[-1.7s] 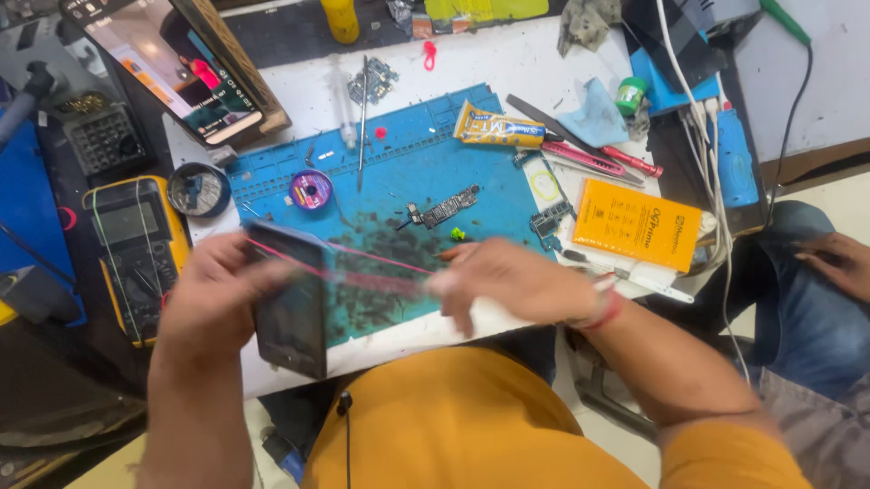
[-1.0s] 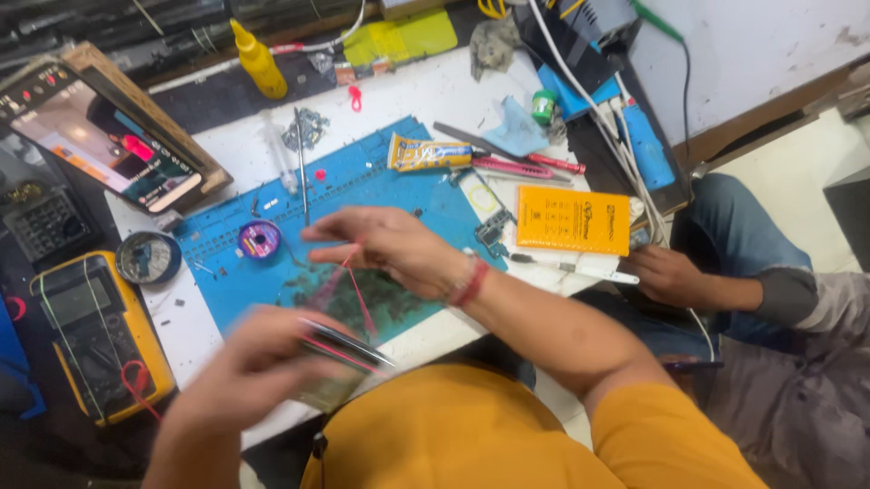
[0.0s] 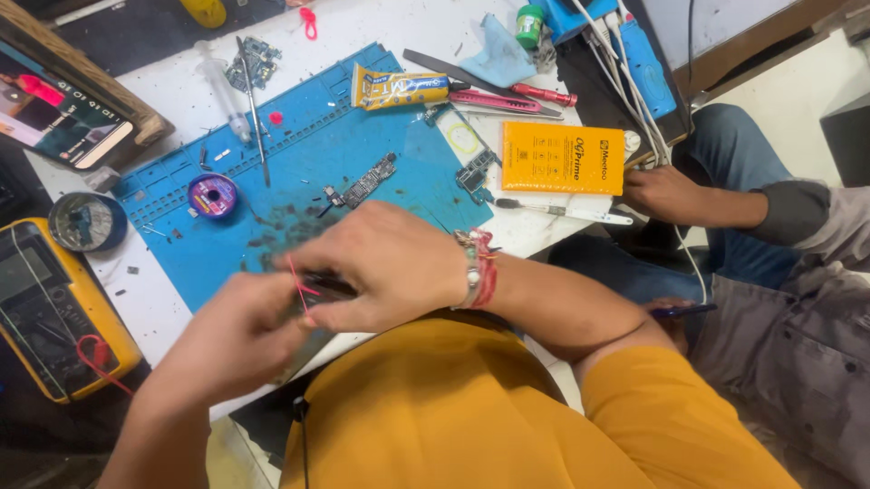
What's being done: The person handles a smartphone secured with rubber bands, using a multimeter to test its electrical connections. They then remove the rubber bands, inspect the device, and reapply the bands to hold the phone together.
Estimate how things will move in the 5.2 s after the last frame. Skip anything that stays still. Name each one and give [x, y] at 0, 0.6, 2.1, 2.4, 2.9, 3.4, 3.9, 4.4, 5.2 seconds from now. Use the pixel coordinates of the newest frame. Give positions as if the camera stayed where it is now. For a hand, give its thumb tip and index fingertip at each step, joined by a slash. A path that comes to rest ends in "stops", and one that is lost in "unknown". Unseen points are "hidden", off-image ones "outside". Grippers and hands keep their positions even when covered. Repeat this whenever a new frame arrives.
black smartphone: [321, 296] [337, 255] [303, 278] [314, 283] stops
pink rubber band: [299, 285] [257, 228] hidden hidden hidden hidden [180, 347] stops
green rubber band: [363, 205] [363, 205] [331, 228] [331, 238] [326, 224] [340, 195] [295, 240] [274, 242] [311, 254]
yellow-green rubber band: [363, 202] [363, 202] [332, 231] [328, 241] [294, 227] [261, 213] stops
left hand: [313, 313]/[313, 309] [240, 241]/[261, 220] [312, 291]/[260, 249] [329, 248]/[321, 239] [328, 233]/[300, 196] [274, 241]/[279, 234] [306, 247]/[310, 238] [304, 248]/[317, 242] [294, 259]/[305, 259]
right hand: [321, 323]/[301, 280] [349, 250]/[334, 229] [334, 219]/[332, 203] [345, 218]/[354, 206] [336, 216]/[344, 201] [353, 173]/[368, 166] [343, 209]/[334, 197] [327, 248]/[317, 229] [374, 217]/[370, 236]

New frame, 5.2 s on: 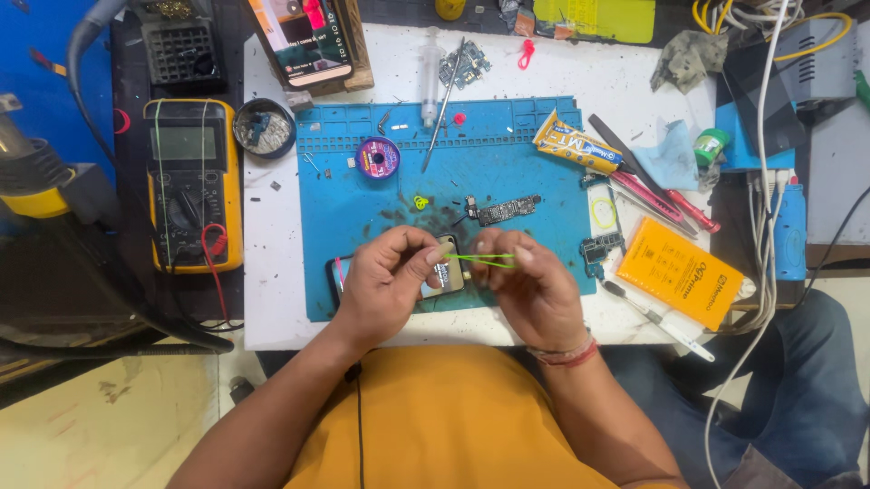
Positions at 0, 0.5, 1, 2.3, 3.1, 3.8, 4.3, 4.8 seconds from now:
black smartphone: [397, 276] [397, 276] [401, 281] [430, 266] [460, 269] [427, 247] [443, 221] [408, 280]
pink rubber band: [339, 281] [339, 281] [342, 274] [339, 262] [387, 231] hidden hidden hidden
green rubber band: [481, 258] [527, 265] [660, 11] [462, 280] [496, 250] [434, 251] [469, 229] [421, 281]
left hand: [436, 251]/[440, 255] [467, 274]/[460, 269] [454, 287]/[441, 245] [449, 311]/[453, 240] [468, 323]/[502, 267] [434, 291]/[425, 207] [455, 263]/[439, 177] [432, 322]/[408, 245]
right hand: [526, 250]/[511, 263] [624, 250]/[606, 253] [603, 21]/[672, 4] [455, 297]/[455, 277] [479, 234]/[481, 190] [499, 300]/[473, 279] [471, 256]/[489, 184] [526, 234]/[526, 236]

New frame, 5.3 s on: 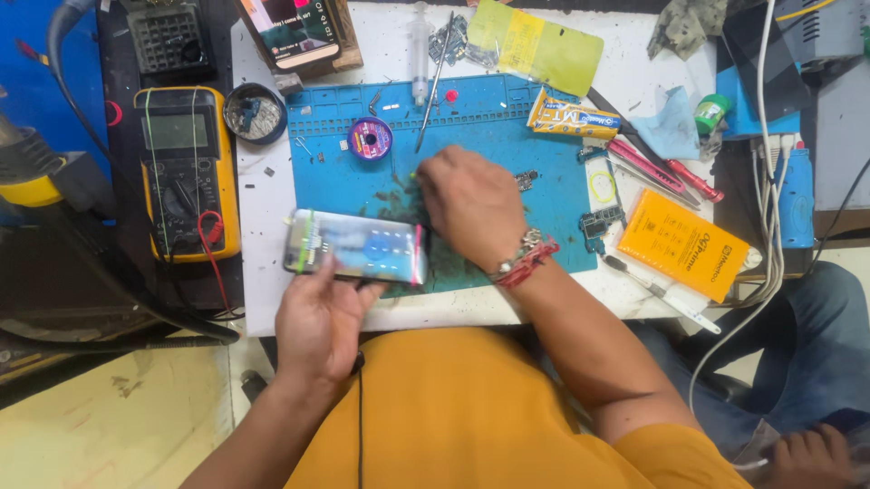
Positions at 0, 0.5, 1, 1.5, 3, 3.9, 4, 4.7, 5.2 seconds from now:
black smartphone: [356, 247] [384, 232] [384, 232] [384, 232] [389, 247] [422, 189] [443, 199] [453, 239] [442, 202]
pink rubber band: [417, 255] [439, 225] [439, 225] [439, 225] hidden [417, 137] [472, 181] [494, 239] [475, 182]
green rubber band: [307, 240] [335, 235] [335, 235] [335, 235] hidden [415, 277] [390, 232] [394, 258] hidden
yellow-green rubber band: [415, 177] [456, 261] [465, 245] [463, 250] [438, 235] [462, 224] [436, 222] [460, 240] [462, 224]
left hand: [321, 258]/[337, 243] [422, 315]/[425, 265] [422, 259]/[421, 255] [429, 262]/[437, 262] [396, 282]/[397, 214] [438, 229]/[422, 147] [454, 251]/[429, 159] [445, 280]/[444, 200] [445, 246]/[425, 165]
right hand: [422, 181]/[426, 175] [475, 265]/[469, 266] [504, 240]/[495, 240] [485, 252]/[474, 249] [422, 253]/[432, 195] [642, 248]/[546, 172] [522, 282]/[491, 172] [502, 225]/[482, 210] [470, 247]/[498, 160]

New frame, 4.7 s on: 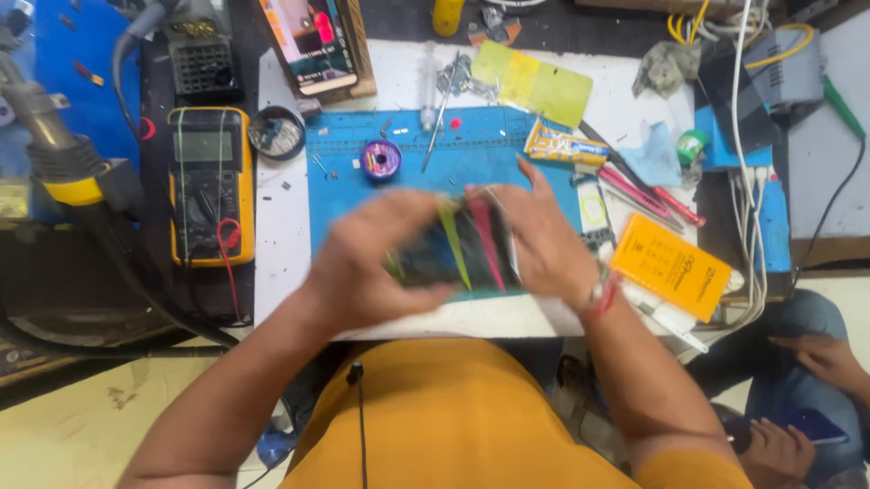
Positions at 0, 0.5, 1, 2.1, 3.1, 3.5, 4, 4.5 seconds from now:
black smartphone: [449, 244] [439, 211] [424, 265] [400, 228] stops
pink rubber band: [487, 242] [469, 190] [478, 255] [347, 217] [347, 217] [347, 217] [347, 217] hidden
green rubber band: [394, 262] hidden hidden [448, 233] stops
yellow-green rubber band: [455, 244] [457, 227] [449, 250] [375, 218] [375, 218] [375, 218] [375, 218] hidden
pink rubber band: hidden hidden hidden [452, 290] [465, 298] [471, 275] [512, 265] [535, 245]
left hand: [441, 285]/[440, 209] [442, 254]/[423, 178] [427, 309]/[441, 236] [439, 297]/[436, 287] [417, 288]/[410, 284] [396, 266]/[387, 263] [442, 277]/[435, 273] [416, 268]/[411, 200]
right hand: [494, 235]/[476, 220] [465, 253]/[491, 174] [446, 274]/[446, 231] [469, 280]/[460, 287] [496, 289]/[490, 307] [547, 264]/[530, 277] [586, 278]/[573, 277] [493, 262]/[555, 193]

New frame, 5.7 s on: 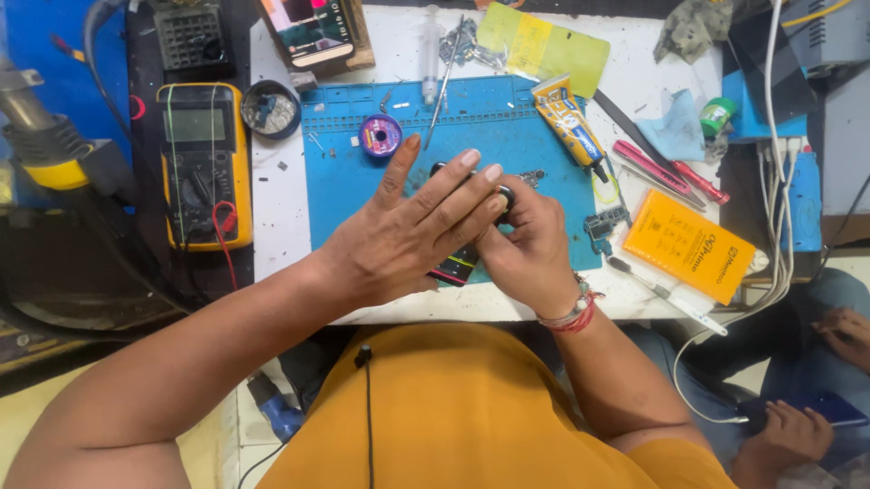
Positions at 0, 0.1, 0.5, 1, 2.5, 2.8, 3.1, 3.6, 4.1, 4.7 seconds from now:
black smartphone: [465, 228] [467, 224] [389, 135] [439, 159] [415, 223] [416, 227] [416, 227] [416, 227] [423, 244] [340, 126]
pink rubber band: [447, 277] [452, 272] [427, 198] [464, 228] [412, 172] [413, 180] [413, 180] [413, 180] [365, 134] [286, 56]
green rubber band: hidden hidden [351, 64] [417, 90] [419, 275] [420, 276] [420, 276] [423, 282] [426, 288] [371, 174]
yellow-green rubber band: [458, 262] [464, 259] [397, 171] [444, 193] [415, 201] [415, 206] [415, 206] hidden hidden [316, 91]
pink rubber band: hidden hidden [435, 182] [474, 220] [378, 216] [366, 206] [366, 206] [366, 206] [325, 197] [275, 186]
pink rubber band: hidden hidden hidden hidden hidden hidden [445, 241] [531, 229] [492, 231] [418, 180]
left hand: [444, 277]/[495, 192] [447, 281]/[497, 192] [441, 226]/[329, 38] [479, 263]/[393, 55] [401, 278]/[401, 252] [391, 270]/[377, 241] [431, 251]/[427, 221] [465, 292]/[459, 230] [437, 315]/[431, 160] [423, 211]/[260, 35]
right hand: [473, 211]/[472, 193] [474, 210]/[471, 180] [487, 296]/[490, 326] [578, 259]/[508, 195] outside outside [461, 236]/[459, 233] [495, 259]/[556, 187] [455, 263]/[513, 157] [509, 280]/[492, 303]

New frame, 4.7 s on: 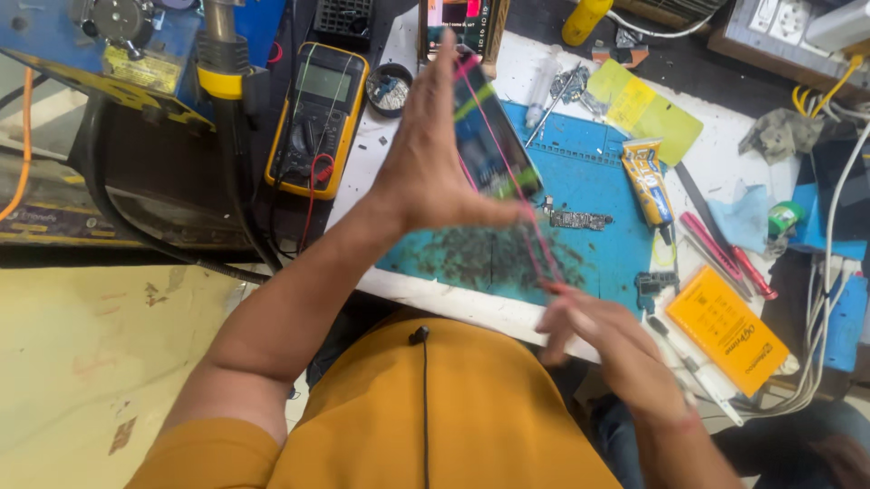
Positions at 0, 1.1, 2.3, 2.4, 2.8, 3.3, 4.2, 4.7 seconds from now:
black smartphone: [492, 136] [547, 279] [485, 260] [486, 258] [491, 260] [497, 254] [490, 249] [495, 262]
pink rubber band: [466, 67] hidden hidden hidden hidden [447, 258] [442, 245] hidden
green rubber band: [517, 183] [527, 324] [529, 265] [528, 263] [530, 261] [540, 258] [538, 251] hidden
yellow-green rubber band: [474, 102] hidden hidden hidden hidden [471, 254] [468, 242] hidden
pink rubber band: [468, 166] hidden [507, 278] [506, 275] [506, 278] [507, 269] [459, 265] [496, 280]
pink rubber band: [523, 204] [598, 237] [507, 252] [512, 250] [512, 250] [512, 241] [489, 236] [513, 256]
yellow rubber band: hidden hidden hidden hidden hidden [711, 279] [600, 306] [546, 262]
left hand: [531, 231]/[451, 43] [530, 350]/[592, 195] [493, 297]/[494, 228] [494, 296]/[497, 229] [486, 295]/[495, 230] [498, 281]/[498, 230] [544, 305]/[544, 307] [490, 296]/[515, 234]
right hand: [585, 317]/[552, 335] [539, 292]/[589, 199] [573, 199]/[584, 189] [563, 216]/[573, 204] [672, 261]/[685, 256] [683, 259]/[689, 256] [568, 316]/[600, 283] [518, 289]/[565, 216]

